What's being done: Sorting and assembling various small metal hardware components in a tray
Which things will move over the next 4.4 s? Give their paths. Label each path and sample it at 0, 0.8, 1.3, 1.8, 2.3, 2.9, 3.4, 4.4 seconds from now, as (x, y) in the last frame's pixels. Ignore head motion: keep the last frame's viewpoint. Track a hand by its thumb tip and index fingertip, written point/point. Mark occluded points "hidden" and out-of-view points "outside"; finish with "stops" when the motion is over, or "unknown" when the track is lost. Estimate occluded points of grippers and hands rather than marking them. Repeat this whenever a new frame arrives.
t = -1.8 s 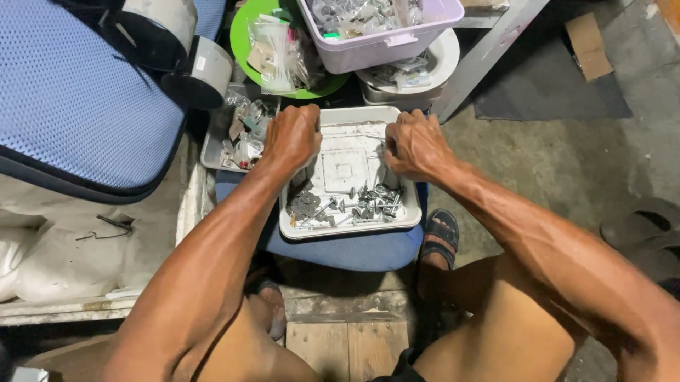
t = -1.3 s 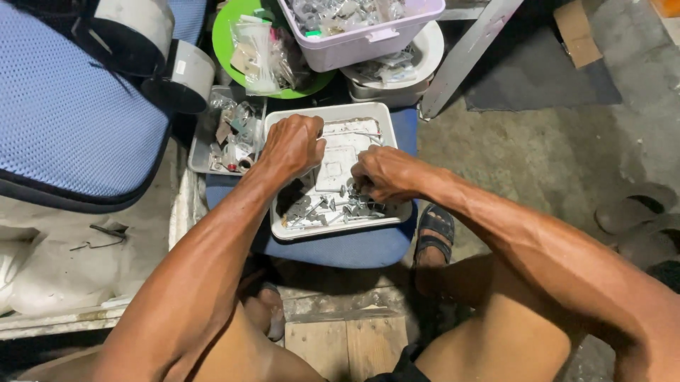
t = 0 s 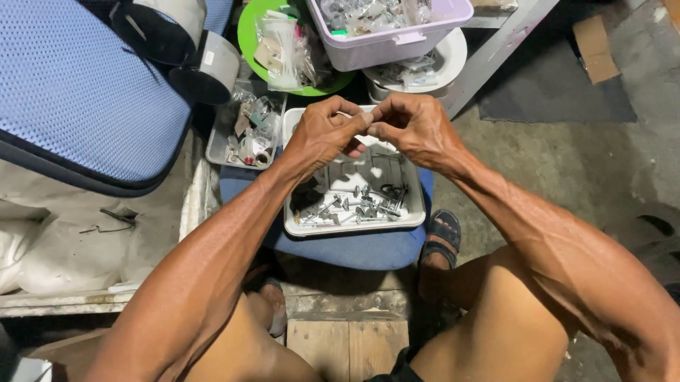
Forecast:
silver roofing nail: (369, 124) (371, 133) (384, 136) hidden hidden hidden hidden hidden
silver roofing nail: hidden hidden hidden hidden (359, 147) (367, 135) (376, 135) hidden
left hand: (370, 121)/(363, 117) (373, 139)/(366, 130) (330, 130)/(322, 120) (322, 134)/(318, 139) (343, 153)/(345, 156) (357, 137)/(357, 145) (364, 138)/(364, 129) (333, 138)/(329, 140)
right hand: (368, 129)/(366, 120) (379, 142)/(380, 140) (402, 148)/(401, 146) (360, 196)/(358, 192) (369, 148)/(366, 139) (373, 137)/(372, 140) (387, 130)/(385, 133) (378, 193)/(368, 186)

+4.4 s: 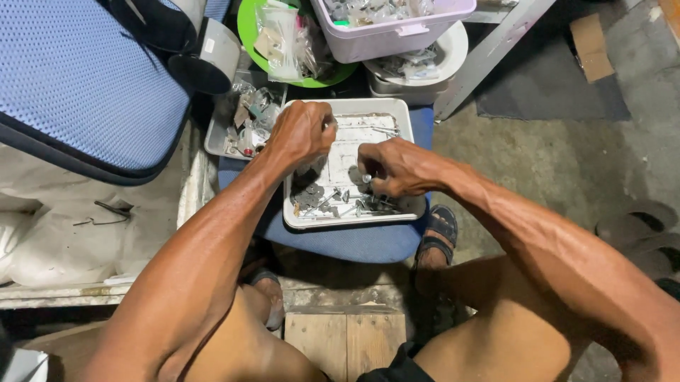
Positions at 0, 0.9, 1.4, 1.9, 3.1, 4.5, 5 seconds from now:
silver roofing nail: (367, 178) (371, 126) (374, 134) (382, 132) hidden hidden hidden
left hand: (333, 130)/(329, 132) (369, 128)/(360, 119) (372, 130)/(372, 128) (332, 118)/(326, 119) (365, 144)/(366, 149) (319, 126)/(322, 122) (319, 132)/(314, 133)
right hand: (377, 185)/(368, 178) (380, 135)/(380, 130) (377, 138)/(375, 120) (389, 146)/(388, 135) (394, 131)/(384, 121) (389, 151)/(386, 152) (391, 142)/(387, 142)

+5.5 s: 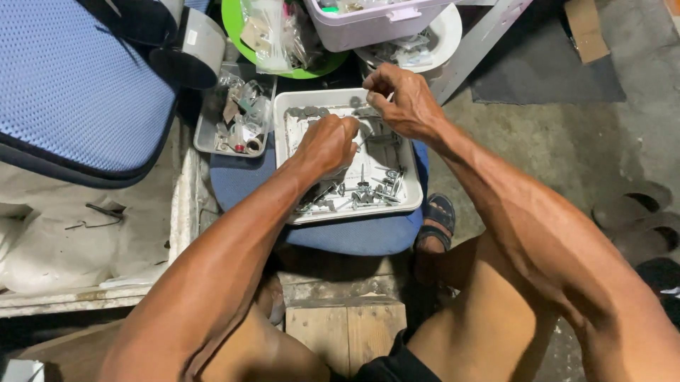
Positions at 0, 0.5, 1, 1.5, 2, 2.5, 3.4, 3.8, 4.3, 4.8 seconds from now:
silver roofing nail: hidden hidden hidden hidden (379, 127) (377, 136) (383, 108) hidden hidden hidden
silver roofing nail: hidden hidden hidden hidden hidden hidden hidden hidden (359, 181) (377, 113)
left hand: (348, 146)/(347, 145) (316, 155)/(311, 155) (333, 155)/(327, 156) (342, 152)/(338, 151) (371, 139)/(373, 141) (367, 139)/(368, 142) (331, 125)/(331, 119) (325, 131)/(330, 120) (335, 137)/(339, 135) (354, 122)/(361, 119)
right hand: (373, 93)/(369, 92) (387, 187)/(381, 183) (394, 181)/(391, 176) (391, 176)/(384, 163) (387, 129)/(387, 117) (383, 139)/(381, 132) (395, 99)/(397, 106) (387, 136)/(387, 127) (367, 183)/(364, 187) (396, 114)/(385, 101)

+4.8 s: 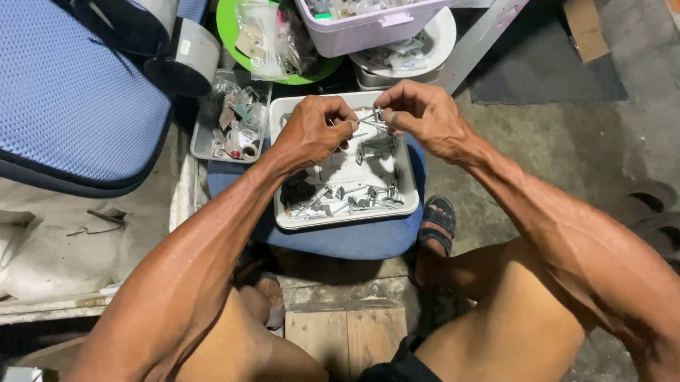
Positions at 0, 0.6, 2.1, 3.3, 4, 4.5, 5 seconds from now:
silver roofing nail: (370, 117) (368, 133) hidden hidden hidden hidden hidden
silver roofing nail: hidden hidden hidden (363, 129) (379, 110) hidden hidden
left hand: (347, 126)/(354, 122) (359, 135)/(364, 137) (327, 142)/(324, 138) (344, 130)/(349, 133) (369, 122)/(370, 113) (314, 112)/(315, 99) (313, 128)/(312, 126)
right hand: (388, 118)/(377, 104) (374, 132)/(374, 123) (356, 183)/(357, 177) (375, 129)/(365, 122) (389, 109)/(390, 107) (386, 140)/(380, 140) (376, 134)/(374, 129)

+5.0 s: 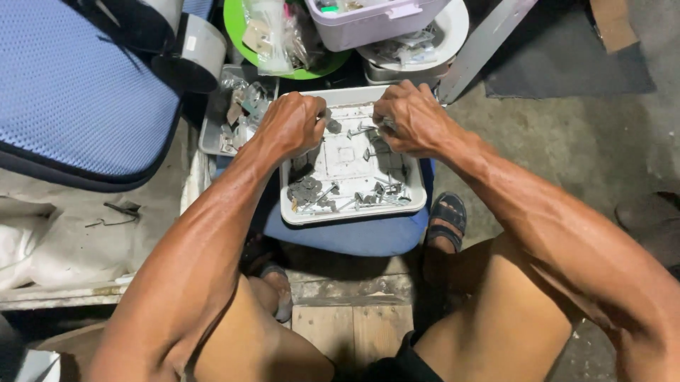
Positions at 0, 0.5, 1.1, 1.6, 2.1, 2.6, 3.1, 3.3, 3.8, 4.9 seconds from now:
silver roofing nail: hidden (369, 142) (376, 109) (367, 133) (365, 121) (362, 132) hidden hidden hidden hidden
left hand: (321, 124)/(320, 122) (336, 130)/(336, 122) (356, 123)/(357, 124) (356, 140)/(353, 141) (357, 132)/(356, 129) (358, 141)/(350, 136) (323, 119)/(324, 109) (328, 131)/(332, 123) (335, 147)/(336, 139) (369, 117)/(372, 119)
right hand: (384, 130)/(383, 124) (367, 134)/(362, 126) (386, 106)/(385, 91) (372, 132)/(373, 125) (377, 120)/(374, 119) (371, 129)/(370, 125) (391, 143)/(388, 136) (418, 178)/(393, 165) (403, 159)/(394, 152) (400, 110)/(396, 98)

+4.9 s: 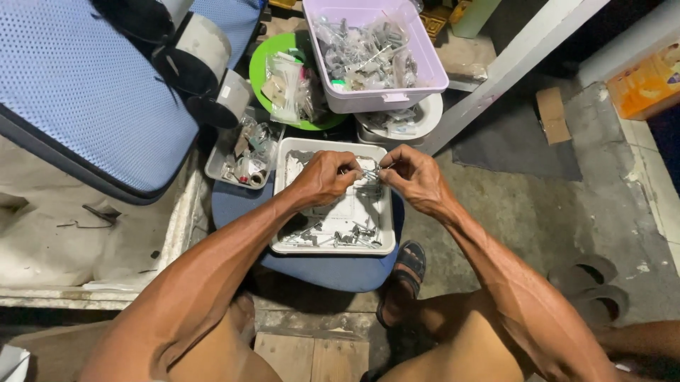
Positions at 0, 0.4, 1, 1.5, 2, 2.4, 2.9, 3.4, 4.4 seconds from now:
silver roofing nail: (373, 170) (360, 181) (359, 165) hidden hidden hidden hidden hidden hidden
silver roofing nail: hidden hidden hidden hidden hidden (368, 209) (364, 186) (356, 173) hidden
left hand: (357, 175)/(359, 177) (353, 184)/(355, 184) (362, 168)/(353, 162) (322, 162)/(322, 147) (327, 189)/(326, 183) (350, 207)/(349, 202) (352, 182)/(353, 176) (355, 174)/(350, 170) (321, 137)/(326, 135)
right hand: (383, 175)/(381, 165) (369, 184)/(365, 177) (369, 168)/(364, 162) (384, 183)/(380, 179) (377, 234)/(373, 231) (379, 210)/(383, 212) (373, 189)/(376, 191) (354, 177)/(354, 163) (354, 204)/(352, 202)

